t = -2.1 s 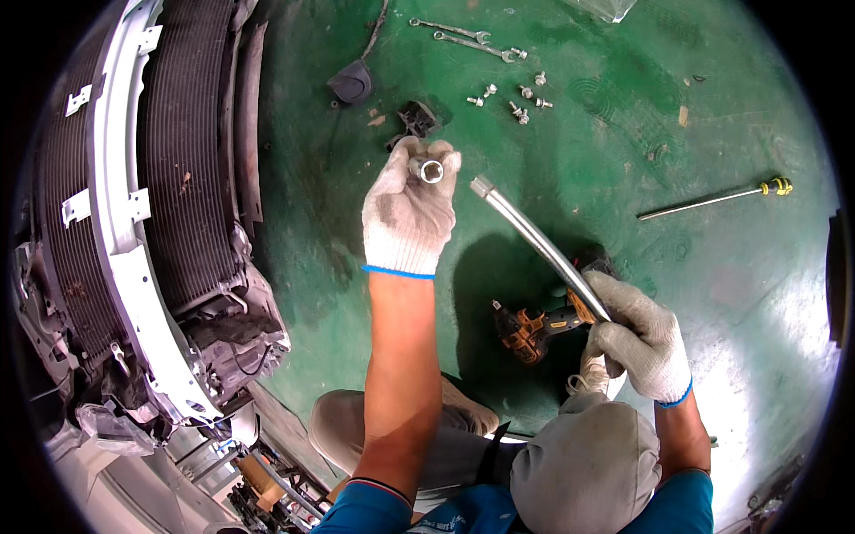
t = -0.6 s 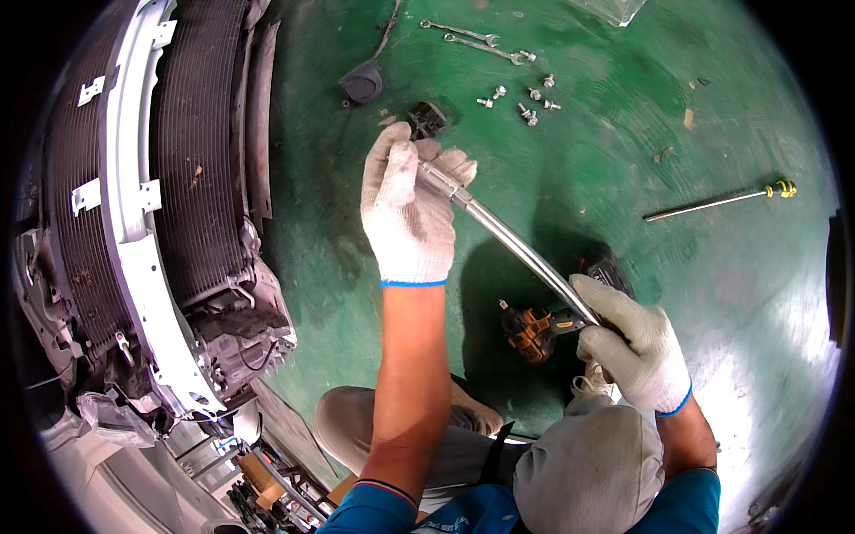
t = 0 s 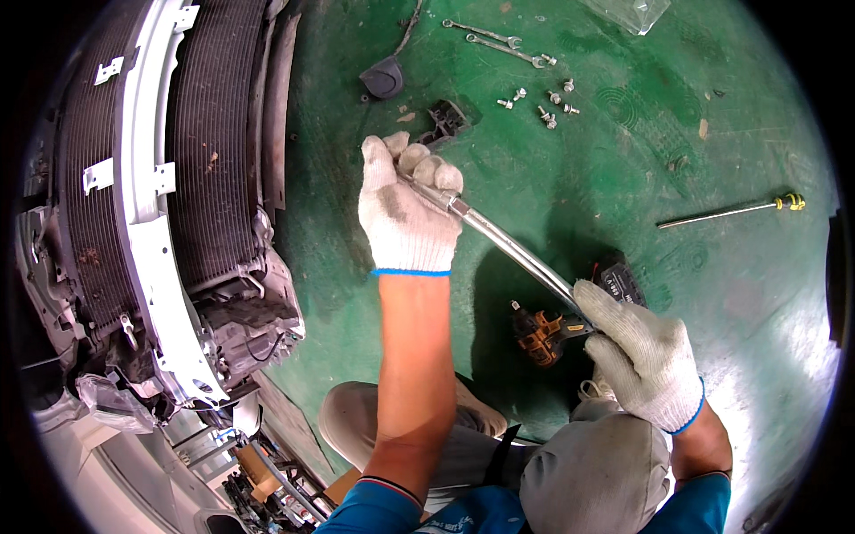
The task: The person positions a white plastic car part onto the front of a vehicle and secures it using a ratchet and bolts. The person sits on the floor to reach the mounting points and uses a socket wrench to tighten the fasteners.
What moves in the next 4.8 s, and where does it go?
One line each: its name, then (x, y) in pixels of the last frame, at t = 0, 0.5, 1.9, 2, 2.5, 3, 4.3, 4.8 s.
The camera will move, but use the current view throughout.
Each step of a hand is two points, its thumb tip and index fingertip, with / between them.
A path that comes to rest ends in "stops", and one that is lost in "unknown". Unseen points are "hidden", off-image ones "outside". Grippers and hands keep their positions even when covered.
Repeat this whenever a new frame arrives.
chrome deep socket: (430, 194) (426, 203) (491, 281) (490, 280) (499, 283) (427, 188) (365, 212) (361, 217)
long chrome extension bar: (525, 258) (515, 264) (584, 227) (583, 226) (587, 230) (617, 198) (471, 315) (442, 315)
left hand: (362, 138)/(398, 138) (352, 144)/(384, 149) (505, 216)/(507, 152) (505, 219)/(507, 153) (508, 223)/(511, 157) (384, 152)/(399, 144) (297, 172)/(299, 159) (287, 182)/(302, 163)
right hand: (599, 342)/(587, 288) (592, 343)/(576, 289) (604, 290)/(618, 271) (608, 286)/(625, 273) (637, 281)/(650, 272) (650, 322)/(653, 266) (578, 450)/(547, 402) (550, 450)/(516, 393)

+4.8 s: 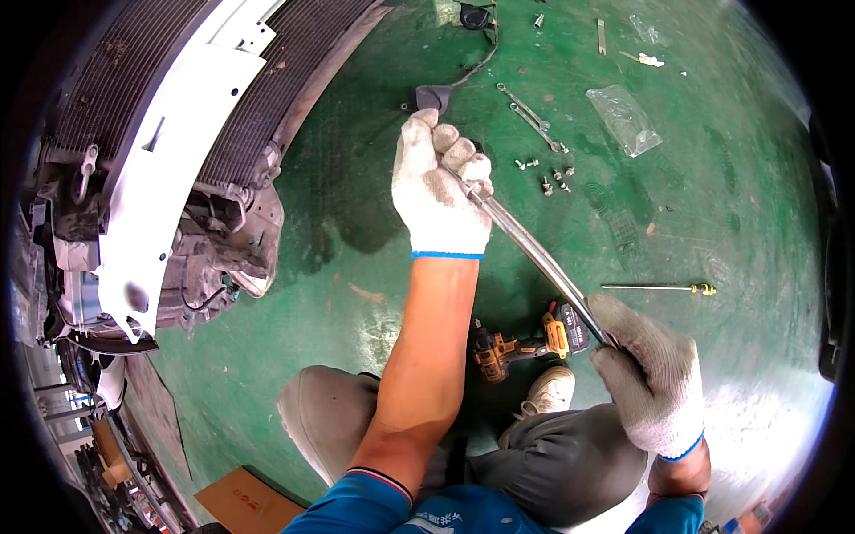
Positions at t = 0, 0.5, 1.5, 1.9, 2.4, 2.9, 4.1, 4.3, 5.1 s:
chrome deep socket: (461, 183) (465, 198) hidden hidden hidden hidden (425, 197) (416, 199) (400, 195)
long chrome extension bar: (545, 262) (542, 268) (501, 272) hidden hidden hidden (536, 274) (515, 276) (533, 276)
left hand: (419, 121)/(433, 116) (420, 134)/(436, 145) (500, 271)/(498, 259) (550, 259)/(550, 239) (547, 246)/(545, 217) (544, 258)/(542, 230) (387, 143)/(398, 139) (383, 149)/(390, 144) (372, 133)/(375, 133)
right hand: (613, 361)/(602, 311) (594, 352)/(585, 304) (519, 251)/(517, 245) (488, 233)/(490, 200) (448, 229)/(455, 176) (462, 248)/(479, 204) (621, 396)/(618, 299) (599, 390)/(593, 320) (663, 428)/(639, 396)

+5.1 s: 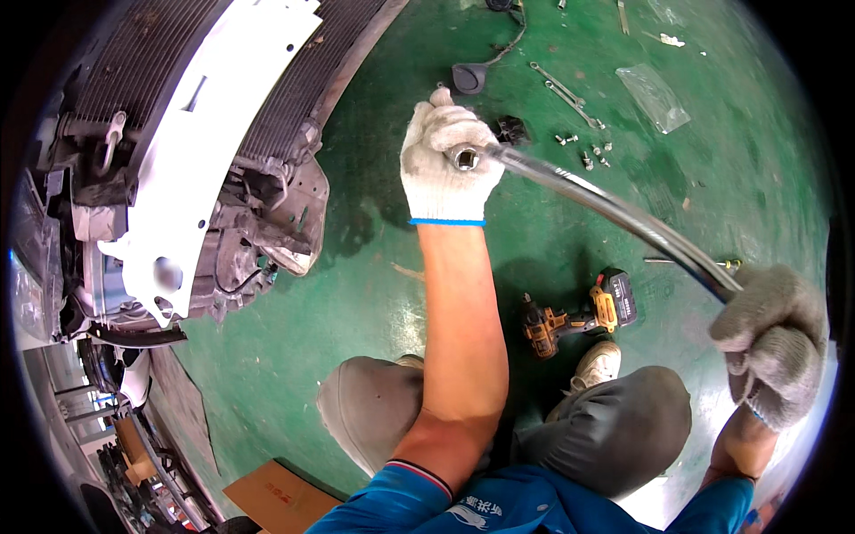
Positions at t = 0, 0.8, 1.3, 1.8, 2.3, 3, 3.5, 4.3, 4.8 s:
chrome deep socket: (464, 158) (452, 177) (459, 158) (471, 151) (485, 153) (491, 159) (544, 182) (592, 194) (604, 198)
long chrome extension bar: (631, 218) (638, 229) (642, 225) (642, 226) (634, 229) (613, 240) (628, 223) (622, 201) (630, 196)
left hand: (432, 97)/(439, 95) (422, 97)/(417, 90) (410, 103)/(424, 102) (406, 111)/(427, 118) (408, 116)/(439, 107) (398, 103)/(441, 85) (588, 175)/(590, 135) (642, 208)/(642, 168) (653, 216)/(644, 179)
right hand: (761, 344)/(727, 331) (741, 385)/(723, 285) (732, 374)/(724, 275) (729, 365)/(722, 269) (727, 355)/(713, 268) (685, 328)/(659, 288) (643, 297)/(637, 270) (608, 239)/(583, 231) (614, 238)/(582, 239)

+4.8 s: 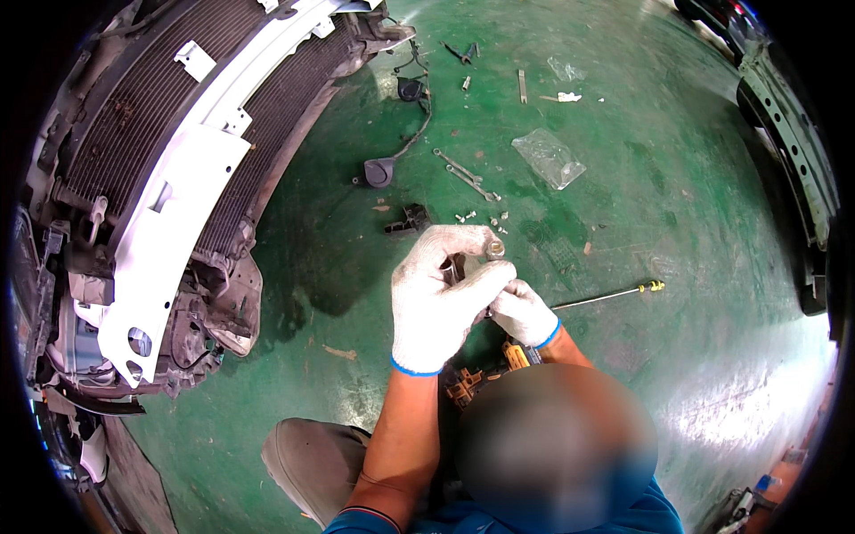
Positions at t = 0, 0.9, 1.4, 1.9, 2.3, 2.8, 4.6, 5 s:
chrome deep socket: (453, 268) (452, 259) (431, 267) (445, 291) (442, 291) (443, 290) (499, 293) (497, 292)
long chrome extension bar: (496, 259) (491, 294) (481, 267) (482, 266) (480, 267) (485, 278) (529, 287) (523, 288)
left hand: (499, 272)/(484, 246) (500, 265)/(483, 222) (463, 243)/(447, 201) (443, 236)/(430, 195) (431, 238)/(432, 203) (410, 238)/(429, 210) (529, 285)/(532, 263) (526, 288)/(527, 262)
right hand: (496, 296)/(473, 302) (500, 316)/(472, 361) (503, 306)/(486, 305) (507, 323)/(512, 296) (510, 320)/(522, 296) (512, 319)/(527, 297) (481, 262)/(484, 237) (486, 247)/(496, 228)

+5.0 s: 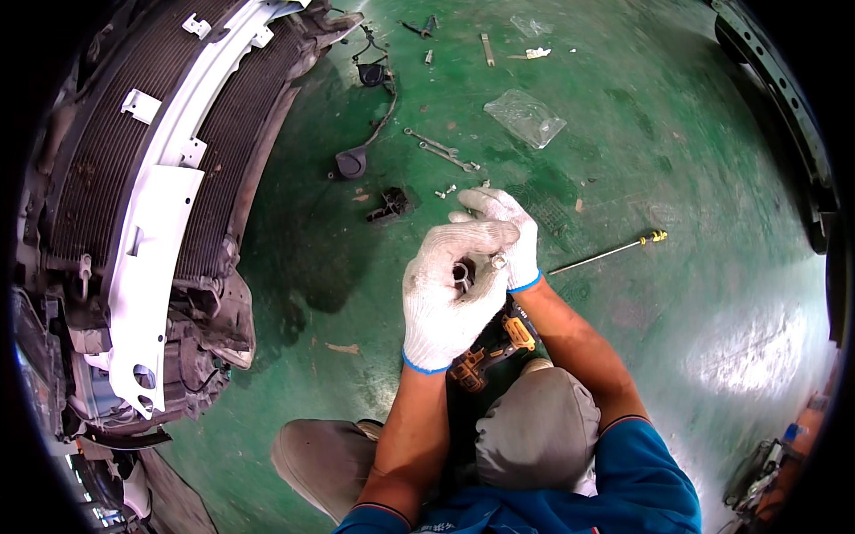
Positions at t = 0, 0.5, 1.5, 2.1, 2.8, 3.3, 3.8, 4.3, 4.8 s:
chrome deep socket: (462, 274) (460, 272) (431, 277) (380, 259) (367, 264) (371, 267) (378, 263) (385, 236) (382, 249)
long chrome extension bar: (498, 262) (491, 258) (463, 252) (482, 287) (469, 294) (464, 296) (462, 292) (499, 265) (464, 281)
left hand: (495, 264)/(490, 236) (495, 261)/(491, 236) (400, 217)/(400, 204) (334, 220)/(349, 220) (304, 223)/(323, 212) (303, 225)/(327, 223) (304, 225)/(329, 224) (342, 214)/(360, 215) (333, 220)/(353, 213)
right hand: (458, 223)/(465, 201) (462, 232)/(466, 206) (482, 285)/(482, 259) (536, 333)/(523, 296) (536, 338)/(516, 301) (541, 341)/(515, 303) (539, 339)/(518, 303) (565, 325)/(545, 284) (548, 337)/(519, 303)

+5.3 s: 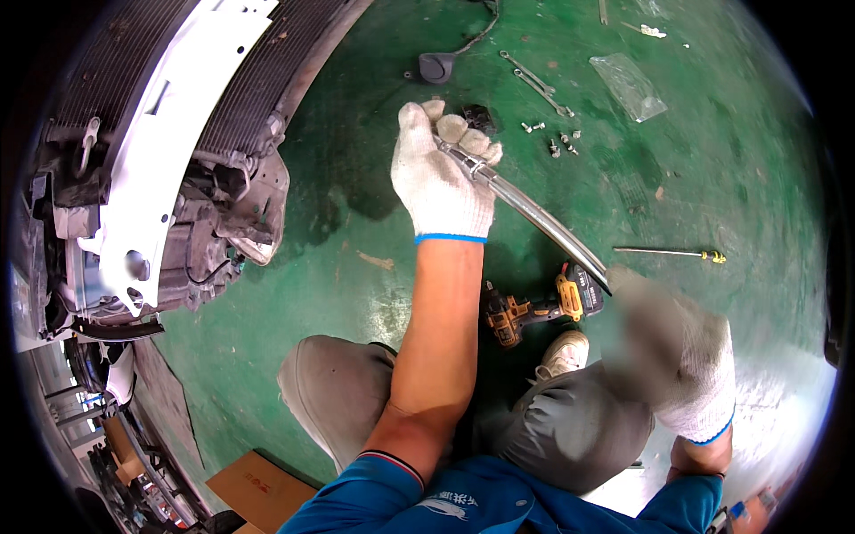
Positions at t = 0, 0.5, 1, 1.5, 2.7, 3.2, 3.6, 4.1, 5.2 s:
chrome deep socket: (461, 159) (463, 165) (529, 230) (546, 247) (600, 212) (609, 208) (617, 205) (584, 216) hidden
long chrome extension bar: (556, 230) (555, 232) (564, 252) (533, 233) (485, 234) stops
left hand: (402, 106)/(436, 106) (407, 106)/(436, 110) (507, 205)/(520, 214) (532, 232)/(550, 229) (596, 208)/(594, 184) (598, 209)/(599, 207) (600, 202)/(601, 178) (586, 212)/(581, 200) (653, 199)/(621, 150)
right hand: (632, 335)/(623, 276) (630, 331)/(616, 271) (606, 285)/(595, 271) (558, 214)/(550, 204) (559, 186)/(557, 159) (514, 166)/(518, 114) (546, 160)/(559, 97) (571, 197)/(558, 171) (660, 105)/(626, 90)

